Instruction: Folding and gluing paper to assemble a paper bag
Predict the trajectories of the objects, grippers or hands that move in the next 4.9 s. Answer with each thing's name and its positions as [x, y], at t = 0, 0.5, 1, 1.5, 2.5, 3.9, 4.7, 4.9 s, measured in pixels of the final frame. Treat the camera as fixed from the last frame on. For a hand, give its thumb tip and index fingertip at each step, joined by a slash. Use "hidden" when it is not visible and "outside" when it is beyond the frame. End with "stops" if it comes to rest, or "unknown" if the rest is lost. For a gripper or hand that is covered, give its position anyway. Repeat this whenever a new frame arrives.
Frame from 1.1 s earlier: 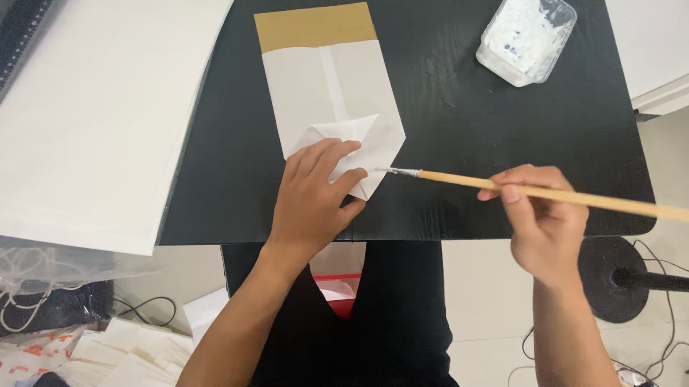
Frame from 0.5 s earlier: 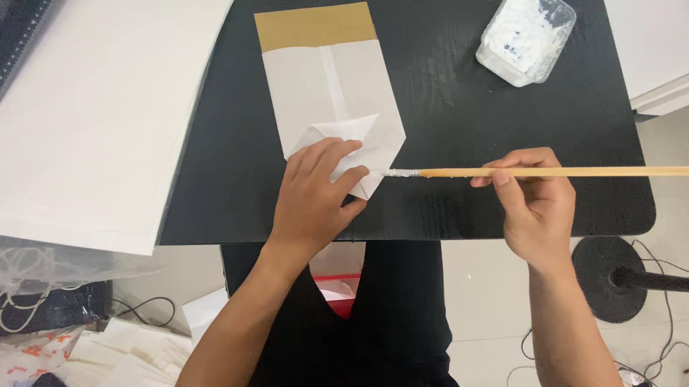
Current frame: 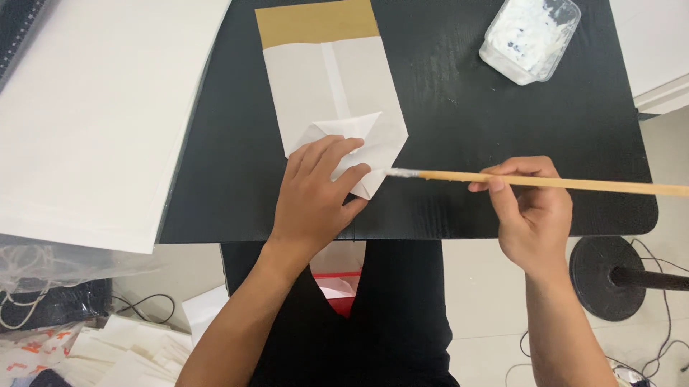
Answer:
long wooden glue brush: [543, 183] [539, 197] [533, 200] [540, 193] [532, 216] [545, 193] [459, 106] [457, 109]
left hand: [358, 185]/[362, 173] [360, 189]/[363, 172] [360, 187]/[364, 174] [359, 186]/[363, 172] [357, 190]/[362, 172] [339, 186]/[339, 168] [333, 191]/[324, 158] [331, 191]/[324, 158]
right hand: [492, 174]/[496, 176] [492, 191]/[494, 189] [489, 197]/[492, 194] [498, 187]/[500, 184] [479, 206]/[482, 204] [523, 187]/[515, 179] [404, 127]/[404, 128] [396, 135]/[394, 139]

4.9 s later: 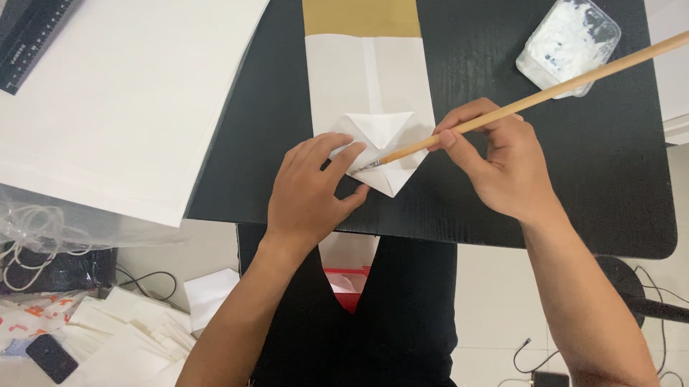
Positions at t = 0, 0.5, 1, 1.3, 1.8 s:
long wooden glue brush: [507, 111] [519, 117] [529, 118] [526, 125] [522, 137]
right hand: [440, 132]/[437, 136] [461, 131]/[459, 131] [467, 134]/[466, 133] [453, 146]/[449, 143] [446, 151]/[441, 146]

